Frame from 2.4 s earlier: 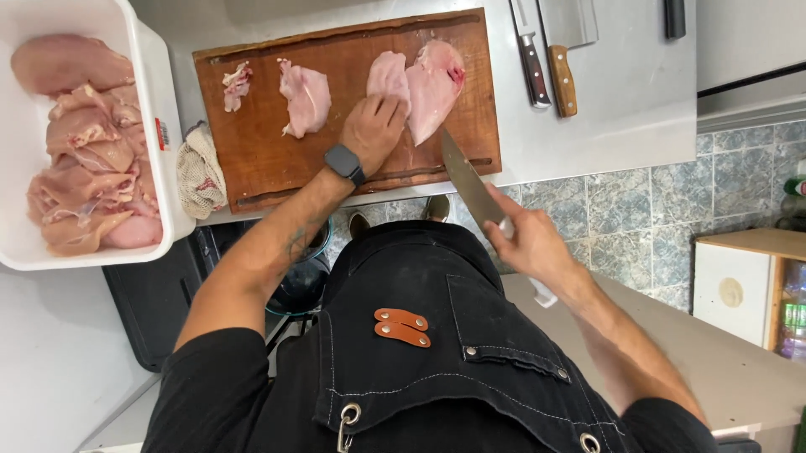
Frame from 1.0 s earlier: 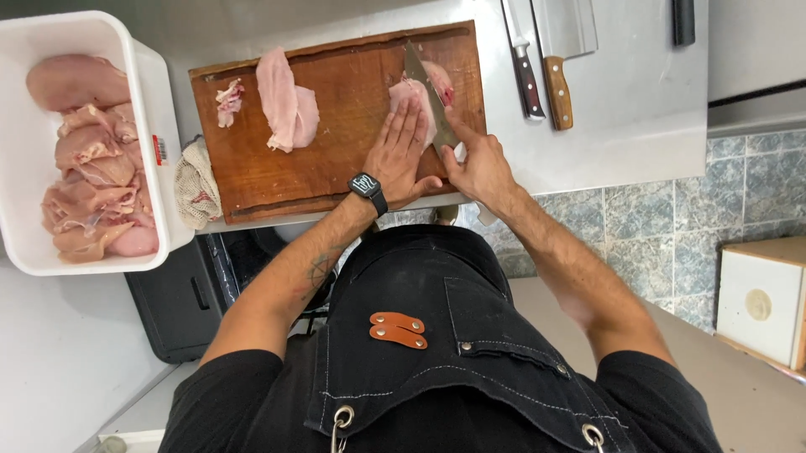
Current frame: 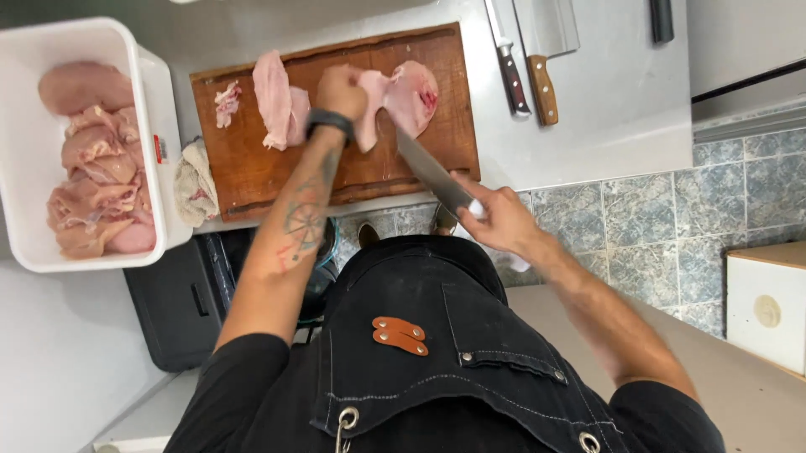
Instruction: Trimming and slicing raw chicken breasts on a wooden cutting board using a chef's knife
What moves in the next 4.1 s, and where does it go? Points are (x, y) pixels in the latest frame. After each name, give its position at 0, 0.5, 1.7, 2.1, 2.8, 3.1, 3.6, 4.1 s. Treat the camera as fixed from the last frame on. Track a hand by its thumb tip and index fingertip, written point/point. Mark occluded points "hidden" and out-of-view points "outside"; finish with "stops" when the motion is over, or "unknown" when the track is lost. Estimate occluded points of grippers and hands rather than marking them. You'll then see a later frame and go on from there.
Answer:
white-handled chef's knife: (438, 179) (397, 95) (432, 67) (440, 121) (453, 209) (461, 160) (406, 84) (452, 193)
thin raw chicken slice: (369, 106) (368, 107) (276, 106) (276, 106) (276, 106) (276, 106) (276, 106) hidden
thin raw chicken slice: hidden hidden hidden hidden hidden (386, 105) (388, 108) (257, 45)
left hand: (359, 86)/(372, 82) (375, 81)/(358, 103) (449, 161)/(421, 92) (450, 160)/(425, 88) (421, 104)/(404, 67) (373, 88)/(378, 84) (382, 91)/(381, 87) (272, 48)/(263, 47)
right hand: (461, 209)/(452, 172) (406, 131)/(413, 77) (440, 106)/(441, 64) (445, 147)/(441, 110) (480, 237)/(461, 203) (467, 194)/(467, 150) (416, 129)/(417, 79) (469, 223)/(470, 184)

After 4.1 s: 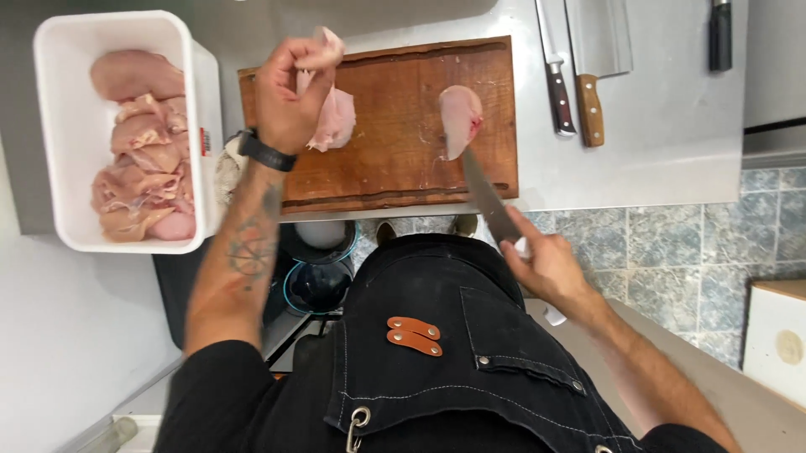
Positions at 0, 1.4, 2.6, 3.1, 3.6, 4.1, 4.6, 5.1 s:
white-handled chef's knife: (491, 211) (488, 168) (488, 245) (554, 86) (409, 77) (222, 59) (346, 49) (521, 103)
raw chicken breast with red spot: (460, 120) (460, 120) (469, 161) (468, 153) (300, 110) outside hidden hidden
large raw chicken breast: (136, 74) (136, 74) (136, 74) (136, 74) (136, 74) (136, 74) (138, 75) (163, 75)
wide raw chicken slice: (338, 121) (338, 121) (338, 121) (338, 121) (339, 116) (168, 131) hidden hidden
long raw chicken slice: (317, 88) (317, 88) (317, 88) (317, 88) (320, 88) (170, 131) hidden hidden
thin raw chicken slice: (320, 57) (328, 113) (328, 113) (328, 113) (326, 111) (139, 136) hidden hidden
left hand: (333, 60)/(326, 59) (468, 144)/(476, 106) (419, 142)/(413, 143) (467, 140)/(466, 135) (304, 94)/(294, 91) (147, 119)/(163, 108) (117, 107)/(116, 90) (152, 90)/(132, 74)
right hand: (507, 244)/(509, 204) (484, 193)/(501, 165) (512, 259)/(493, 230) (583, 121)/(574, 98) (451, 77)/(431, 74) (268, 56)/(220, 26) (399, 81)/(388, 18) (547, 155)/(568, 108)

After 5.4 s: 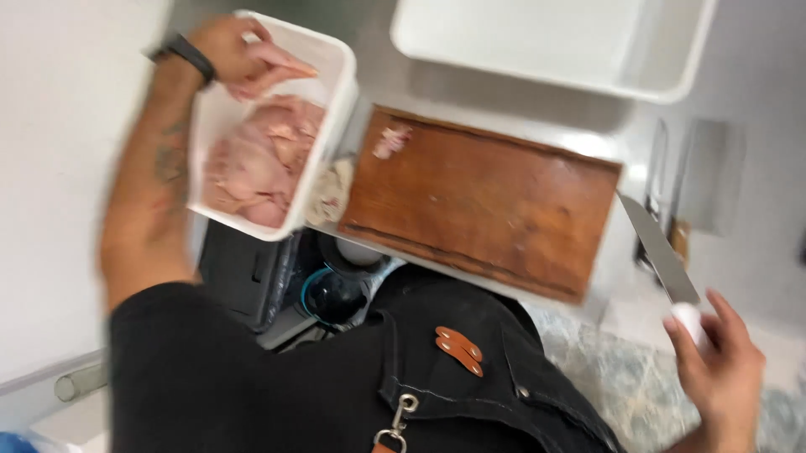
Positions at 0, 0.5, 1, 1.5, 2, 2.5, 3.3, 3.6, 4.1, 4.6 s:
white-handled chef's knife: (665, 264) (688, 263) (610, 277) (572, 271) (566, 277) (586, 261) (574, 192) (567, 188) (568, 188) (537, 186)
large raw chicken breast: (267, 70) (528, 182) (531, 184) (517, 188) stops
raw chicken tenderloin strip: hidden hidden hidden hidden hidden hidden hidden hidden (423, 190) (422, 206)
left hand: (267, 56)/(287, 58) (555, 209)/(560, 189) (546, 195)/(536, 169) (541, 187)/(537, 173) (538, 194)/(537, 178) (545, 189)/(527, 177) (509, 184)/(499, 179) (532, 187)/(509, 175) (407, 176)/(396, 184) (441, 232)/(419, 224)
right hand: (671, 325)/(710, 294) (702, 321)/(693, 294) (623, 312)/(617, 283) (582, 303)/(579, 264) (580, 305)/(572, 268) (588, 298)/(595, 258) (556, 231)/(577, 200) (551, 221)/(572, 189) (551, 219)/(567, 190) (525, 235)/(544, 201)

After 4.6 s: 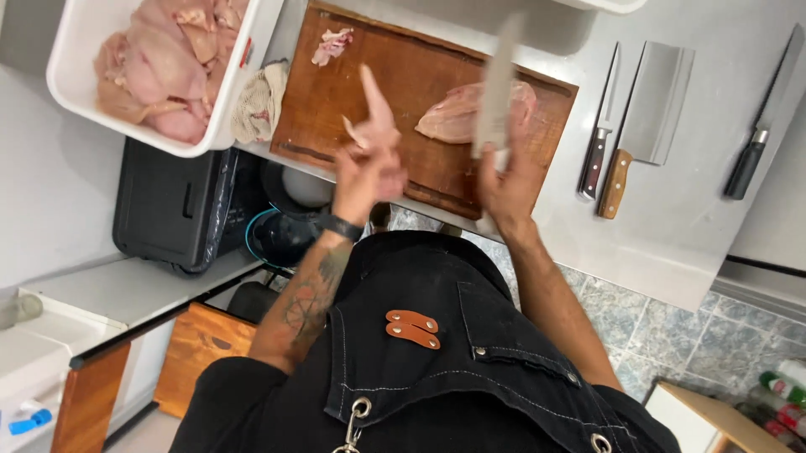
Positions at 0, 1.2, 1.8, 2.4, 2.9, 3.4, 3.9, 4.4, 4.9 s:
white-handled chef's knife: (497, 101) (424, 185) (435, 215) (544, 215) (558, 202) (570, 190) (575, 178) (500, 106) (474, 159)
large raw chicken breast: (471, 113) (471, 113) (471, 113) (471, 113) (471, 113) (496, 120) (503, 129) (475, 118) (475, 118)
raw chicken tenderloin strip: (375, 123) (395, 136) (395, 132) (367, 122) hidden hidden hidden hidden hidden
left hand: (395, 152)/(372, 146) (402, 147)/(386, 109) (399, 141)/(391, 138) (348, 105)/(347, 84) (143, 36)/(60, 20) (497, 130)/(509, 94) (488, 123)/(485, 101) (445, 168)/(441, 138) (466, 165)/(455, 102)
right hand: (482, 156)/(504, 119) (435, 211)/(430, 175) (481, 254)/(472, 240) (550, 262)/(560, 241) (554, 255)/(574, 226) (552, 237)/(558, 234) (558, 229)/(556, 227) (494, 134)/(515, 85) (473, 185)/(484, 148)

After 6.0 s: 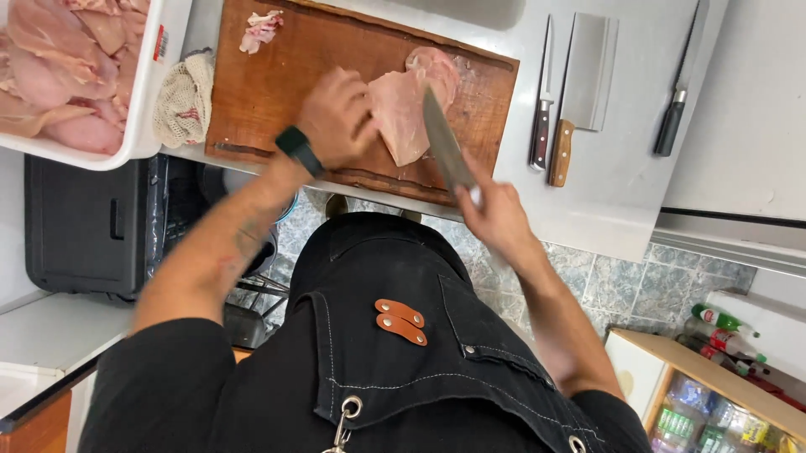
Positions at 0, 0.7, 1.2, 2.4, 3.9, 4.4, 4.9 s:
white-handled chef's knife: (448, 148) (429, 125) (483, 203) (526, 119) (439, 167) (435, 226) (439, 119)
large raw chicken breast: (431, 86) (431, 86) (431, 86) (450, 83) (441, 107) (435, 103) (432, 115)
left hand: (378, 119)/(373, 103) (406, 133)/(398, 89) (408, 148)/(409, 133) (452, 112)/(461, 69) (438, 187)/(438, 109) (426, 133)/(426, 100) (384, 85)/(380, 85)
right hand: (459, 190)/(462, 149) (445, 156)/(440, 117) (506, 237)/(501, 198) (521, 153)/(536, 117) (438, 186)/(440, 147) (454, 256)/(441, 222) (438, 160)/(445, 121)

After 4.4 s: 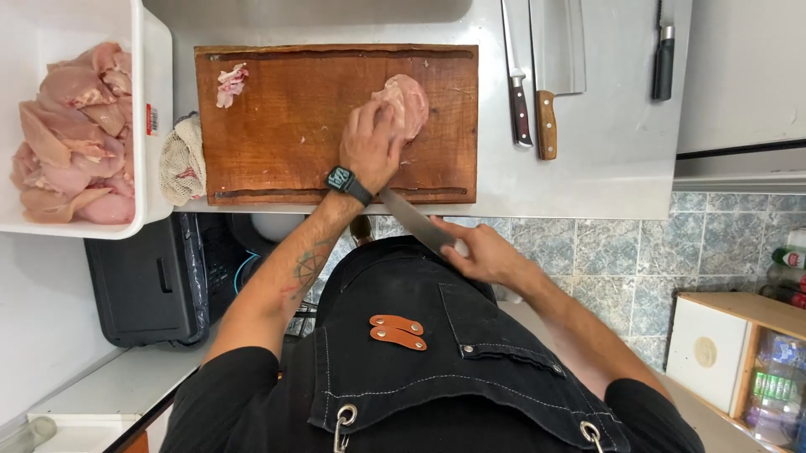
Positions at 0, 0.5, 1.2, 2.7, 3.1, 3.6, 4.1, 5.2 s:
white-handled chef's knife: (422, 226) (399, 124) (424, 206) (430, 151) (427, 183) (424, 219) (430, 179) (439, 209)
raw chicken cutlet: hidden (362, 129) (157, 106) hidden hidden hidden hidden hidden
raw chicken cutlet: hidden hidden hidden hidden hidden hidden (372, 132) (95, 82)
left hand: (401, 139)/(392, 108) (352, 104)/(350, 104) (144, 100)/(151, 111) (435, 178)/(416, 108) (426, 184)/(414, 112) (418, 148)/(410, 105) (390, 104)/(363, 118) (76, 73)/(85, 67)
right hand: (446, 253)/(427, 222) (408, 163)/(407, 124) (449, 244)/(438, 207) (431, 174)/(430, 135) (431, 199)/(430, 162) (438, 238)/(432, 200) (438, 213)/(445, 172) (452, 248)/(451, 206)

